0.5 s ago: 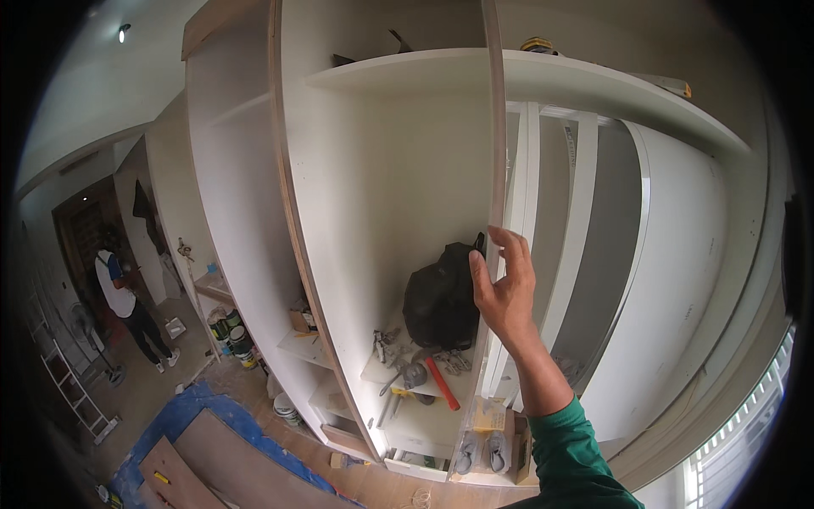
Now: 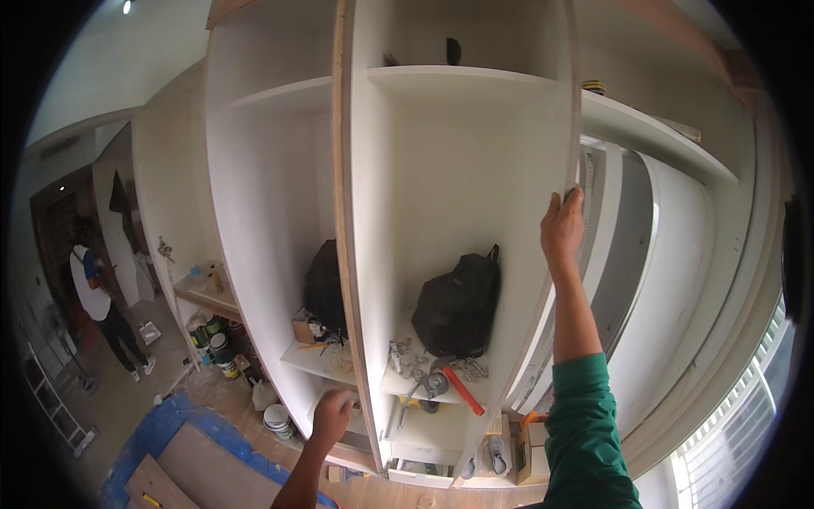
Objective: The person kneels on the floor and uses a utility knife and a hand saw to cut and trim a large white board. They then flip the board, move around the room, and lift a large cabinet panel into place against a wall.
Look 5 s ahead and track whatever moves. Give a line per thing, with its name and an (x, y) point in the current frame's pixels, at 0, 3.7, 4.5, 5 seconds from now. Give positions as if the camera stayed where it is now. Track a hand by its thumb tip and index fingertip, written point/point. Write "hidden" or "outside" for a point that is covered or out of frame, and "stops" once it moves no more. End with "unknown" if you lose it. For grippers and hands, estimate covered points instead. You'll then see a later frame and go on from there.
tall white open cabinet: (452, 242) hidden hidden (466, 292)

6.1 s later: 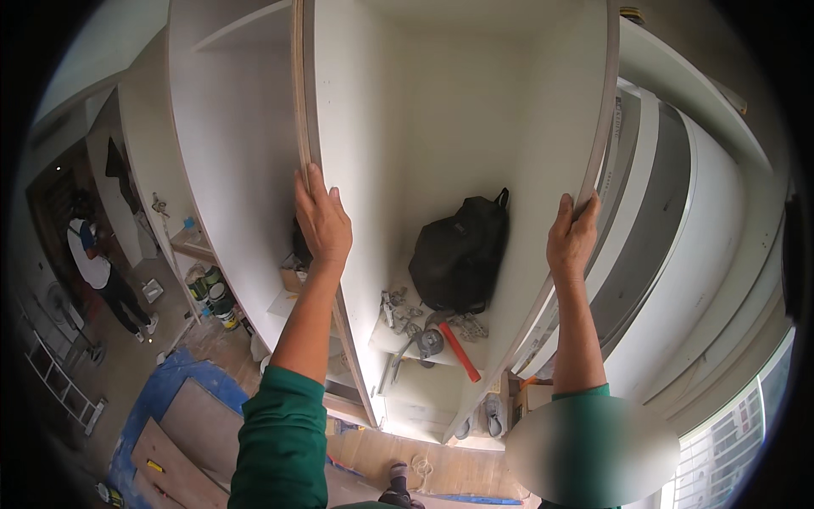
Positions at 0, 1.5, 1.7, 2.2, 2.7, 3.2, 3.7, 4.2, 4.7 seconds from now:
tall white open cabinet: (445, 210) (453, 263) (446, 276) (440, 299) (444, 293) (444, 210) (438, 196) (439, 169) (447, 155)
left hand: (334, 190)/(311, 166) (334, 205)/(299, 188) (335, 205)/(297, 186) (338, 204)/(291, 188) (338, 207)/(293, 189) (326, 134)/(279, 123) outside outside (342, 5)/outside

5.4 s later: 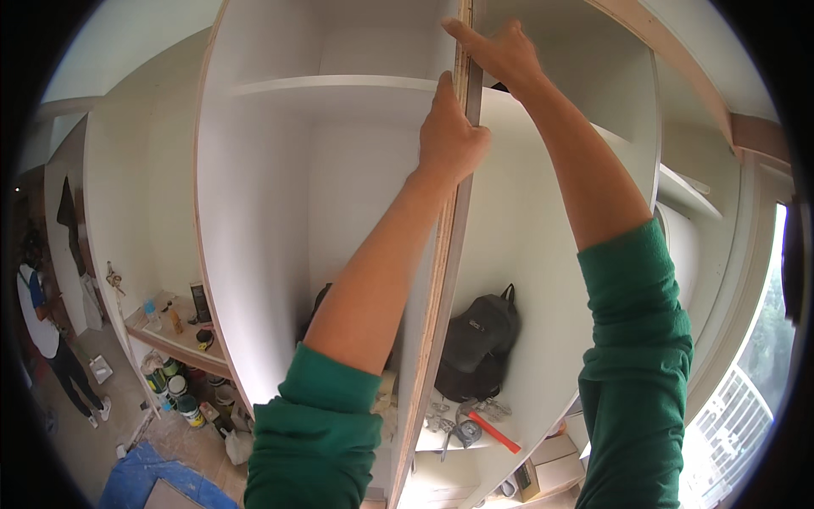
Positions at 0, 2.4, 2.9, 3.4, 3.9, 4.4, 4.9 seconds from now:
tall white open cabinet: (521, 267) hidden hidden (523, 351) (530, 303) stops

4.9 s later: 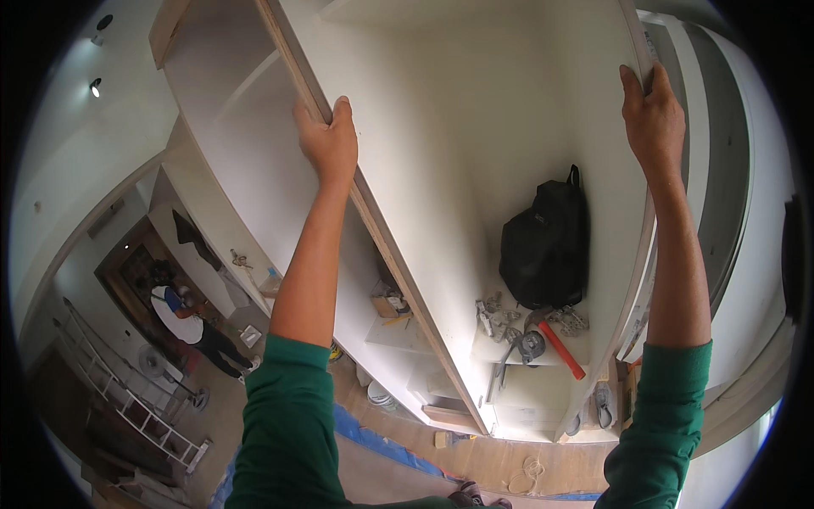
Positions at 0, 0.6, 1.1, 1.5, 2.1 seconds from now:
tall white open cabinet: (502, 191) (501, 220) (509, 225) (506, 224) (505, 231)
left hand: (344, 101)/(306, 97) (338, 109)/(326, 104) (319, 112)/(309, 104) (320, 112)/(309, 105) (368, 134)/(315, 124)

